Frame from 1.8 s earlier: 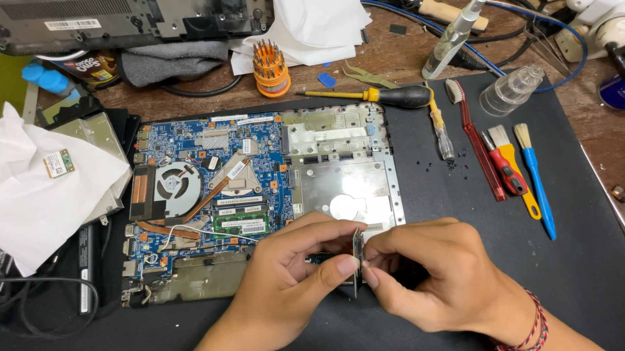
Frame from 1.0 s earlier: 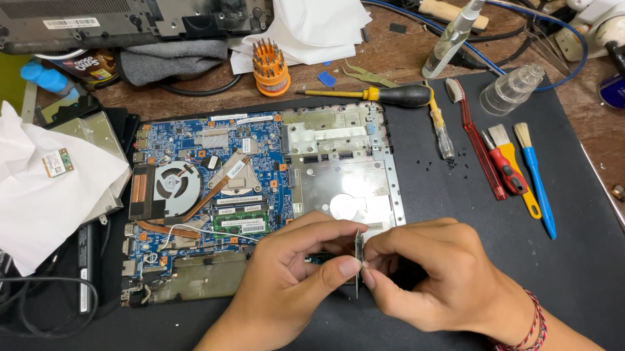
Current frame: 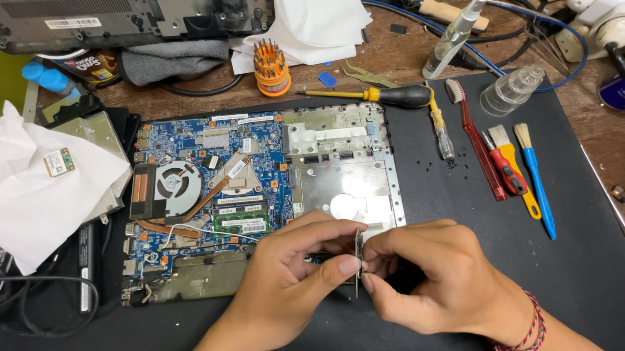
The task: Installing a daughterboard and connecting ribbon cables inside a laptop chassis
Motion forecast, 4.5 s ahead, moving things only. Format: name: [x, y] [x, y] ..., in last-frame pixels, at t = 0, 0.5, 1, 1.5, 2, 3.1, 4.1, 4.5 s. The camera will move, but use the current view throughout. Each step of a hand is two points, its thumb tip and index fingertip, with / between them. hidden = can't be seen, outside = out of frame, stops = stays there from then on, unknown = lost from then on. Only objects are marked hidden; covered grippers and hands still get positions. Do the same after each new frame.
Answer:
small blue daughterboard: [358, 261] [358, 262] [357, 261] [356, 261] [345, 245] [354, 240] [403, 158] [398, 123]
left hand: [353, 258]/[363, 229] [352, 258]/[364, 231] [351, 257]/[365, 228] [351, 257]/[364, 225] [330, 238]/[345, 195] [331, 237]/[352, 216] [306, 220]/[328, 180] [316, 236]/[328, 191]
right hand: [362, 273]/[372, 265] [364, 269]/[369, 266] [365, 270]/[369, 267] [364, 271]/[371, 265] [365, 309]/[367, 183] [356, 280]/[362, 200] [404, 192]/[407, 141] [399, 153]/[394, 117]

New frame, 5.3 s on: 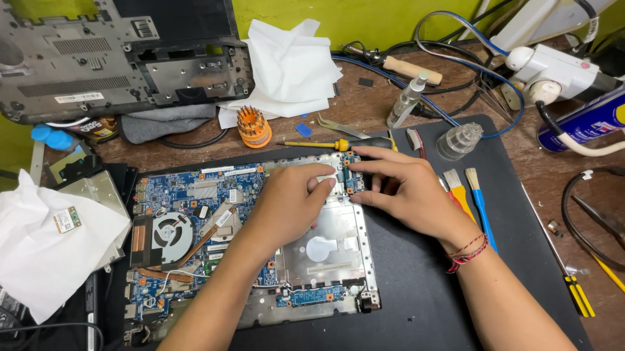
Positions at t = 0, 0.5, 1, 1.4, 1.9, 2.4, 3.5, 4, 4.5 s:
left hand: [328, 182]/[337, 172] [330, 175]/[337, 170] [331, 175]/[340, 172] [327, 175]/[339, 177] [326, 175]/[338, 179] [328, 175]/[336, 178] [329, 175]/[334, 186] stops

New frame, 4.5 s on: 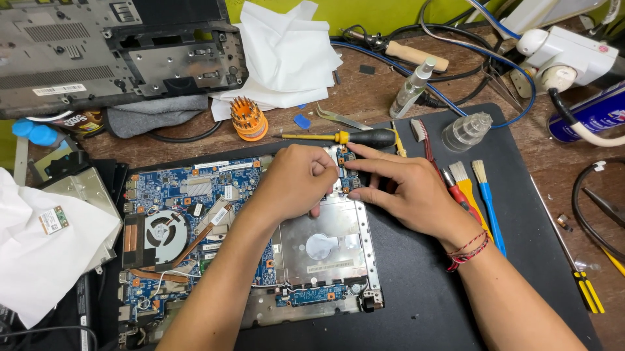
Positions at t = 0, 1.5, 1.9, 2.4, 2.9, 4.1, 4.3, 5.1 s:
left hand: [328, 174]/[335, 184] [328, 173]/[337, 182] [330, 174]/[338, 183] [331, 172]/[339, 181] [330, 174]/[335, 183] [334, 173]/[332, 152] [335, 172]/[338, 146] [334, 171]/[338, 148]
right hand: [353, 195]/[346, 165] [357, 197]/[357, 157] [354, 196]/[356, 155] [349, 195]/[349, 158] [353, 193]/[348, 160] [354, 193]/[351, 143] stops

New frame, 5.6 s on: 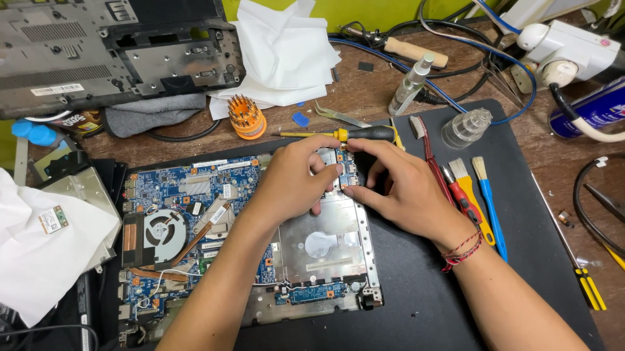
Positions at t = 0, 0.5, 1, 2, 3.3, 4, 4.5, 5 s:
left hand: [332, 169]/[339, 145] [334, 170]/[340, 146] [335, 170]/[338, 146] [333, 169]/[340, 145] [333, 168]/[339, 145] [332, 168]/[339, 147] [336, 168]/[331, 163] [334, 169]/[334, 164]
right hand: [352, 190]/[351, 140] [350, 189]/[350, 151] [359, 183]/[353, 155] [356, 182]/[348, 160] [356, 176]/[346, 158] stops

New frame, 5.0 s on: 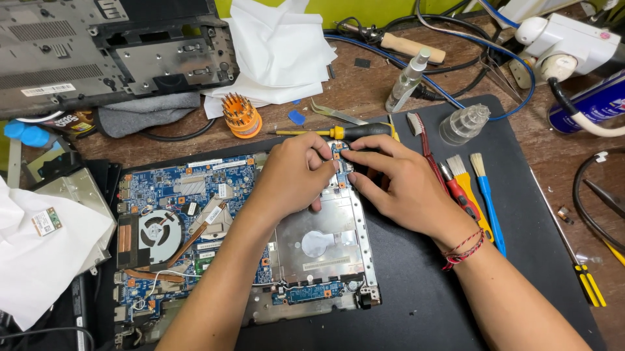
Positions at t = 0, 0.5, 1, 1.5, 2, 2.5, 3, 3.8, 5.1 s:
white flat ribbon cable: [330, 158] [332, 163] [331, 163] [334, 164] [334, 165] hidden hidden hidden [304, 175]
clear and yellow tester screwdriver: [394, 131] [394, 131] [394, 131] [394, 131] [394, 131] [394, 131] [394, 131] [394, 131] [413, 144]
left hand: [331, 165]/[332, 161] [327, 165]/[332, 167] [323, 168]/[330, 174] [326, 169]/[333, 176] [326, 170]/[333, 177] [325, 171]/[332, 180] [326, 171]/[333, 180] [326, 169]/[332, 180] [353, 189]/[336, 162]
right hand: [353, 173]/[343, 153] [349, 161]/[342, 151] [347, 162]/[343, 149] [349, 161]/[341, 150] [346, 161]/[342, 149] [343, 163]/[344, 153] [349, 156]/[343, 151] [346, 163]/[345, 152] [399, 170]/[403, 159]

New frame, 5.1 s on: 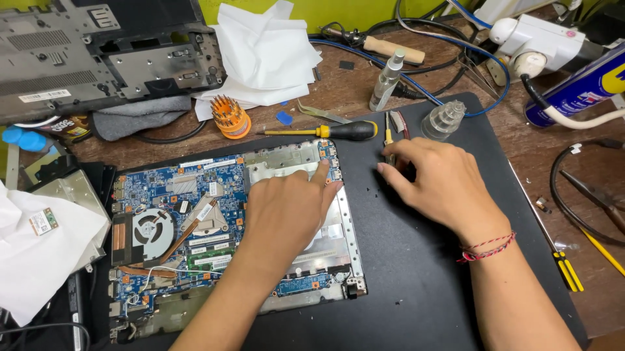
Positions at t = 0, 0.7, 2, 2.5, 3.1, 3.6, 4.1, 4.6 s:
clear and yellow tester screwdriver: [389, 141] [397, 142] [380, 148] [374, 144] stops
black and yellow handled screwdriver: [328, 132] [328, 132] [328, 132] [328, 132] [339, 115] [469, 136] [428, 146] [429, 144]
tiny black screw: hidden hidden hidden hidden hidden hidden [377, 188] [367, 181]
left hand: [339, 188]/[323, 163] [343, 177]/[340, 167] [341, 181]/[336, 170] [334, 178]/[331, 169] [330, 177]/[326, 165] [338, 182]/[334, 175] [341, 185]/[337, 176] [334, 183]/[331, 176]
right hand: [382, 169]/[386, 158] [399, 157]/[403, 146] [391, 154]/[390, 146] [372, 142]/[369, 124] [373, 127]/[372, 104] [536, 94]/[537, 66] [468, 114]/[471, 88] [482, 115]/[492, 89]

